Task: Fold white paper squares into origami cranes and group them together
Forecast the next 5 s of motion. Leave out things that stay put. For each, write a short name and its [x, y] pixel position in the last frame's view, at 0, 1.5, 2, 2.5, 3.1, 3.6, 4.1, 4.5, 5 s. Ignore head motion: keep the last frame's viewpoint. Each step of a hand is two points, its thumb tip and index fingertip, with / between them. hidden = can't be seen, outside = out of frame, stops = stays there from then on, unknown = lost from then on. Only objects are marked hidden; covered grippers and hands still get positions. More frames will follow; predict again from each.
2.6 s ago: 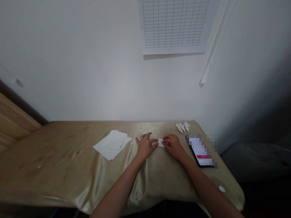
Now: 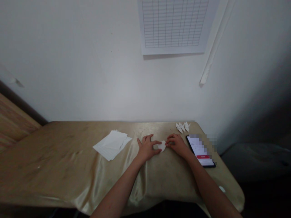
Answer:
left hand: [160, 151]/[161, 143] [161, 151]/[161, 144] [163, 150]/[161, 144] [162, 152]/[161, 144] [159, 151]/[159, 150] [159, 151]/[159, 150] [160, 148]/[159, 147] [161, 149]/[161, 148] [161, 151]/[163, 145]

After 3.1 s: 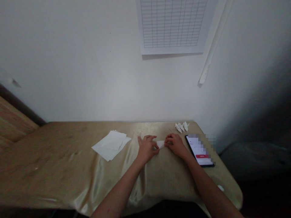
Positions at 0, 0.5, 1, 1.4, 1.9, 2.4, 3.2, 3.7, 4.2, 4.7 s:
left hand: [159, 151]/[159, 150] [158, 151]/[158, 150] [159, 148]/[158, 147] [160, 149]/[161, 148] [161, 151]/[162, 145] stops

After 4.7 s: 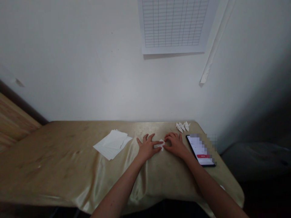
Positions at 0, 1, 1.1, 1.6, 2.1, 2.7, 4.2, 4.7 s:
left hand: [161, 149]/[162, 143] [160, 147]/[162, 143] [160, 147]/[162, 143] [160, 148]/[159, 144] [159, 148]/[159, 145] [157, 144]/[157, 145] stops
right hand: [164, 145]/[165, 142] [164, 147]/[165, 142] [164, 148]/[165, 142] [163, 148]/[161, 146] [162, 147]/[160, 148] [162, 144]/[162, 145] stops

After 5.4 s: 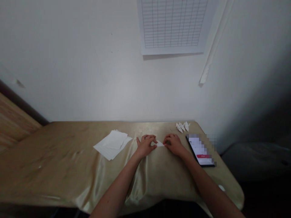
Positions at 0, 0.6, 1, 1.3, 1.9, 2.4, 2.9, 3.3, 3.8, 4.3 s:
left hand: [156, 146]/[157, 144] [154, 144]/[156, 139] [156, 144]/[156, 143] [158, 147]/[157, 144] [161, 150]/[157, 143] [156, 143]/[157, 144] [157, 145]/[159, 141] stops

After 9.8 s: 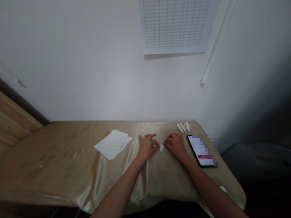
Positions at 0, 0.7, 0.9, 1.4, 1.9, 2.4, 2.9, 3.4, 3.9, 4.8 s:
left hand: [159, 147]/[159, 147] [159, 147]/[161, 143] [159, 147]/[161, 144] [158, 147]/[159, 145] [158, 148]/[159, 144] [158, 149]/[161, 148] [161, 152]/[161, 149] [162, 152]/[161, 150] [161, 146]/[161, 144] [159, 142]/[159, 143]
right hand: [164, 143]/[165, 143] [164, 144]/[162, 143] [164, 146]/[162, 143] [164, 146]/[161, 144] [165, 145]/[164, 145] [166, 148]/[163, 149] [165, 152]/[164, 150] [164, 148]/[163, 148] [163, 144]/[163, 144] [164, 141]/[163, 142]

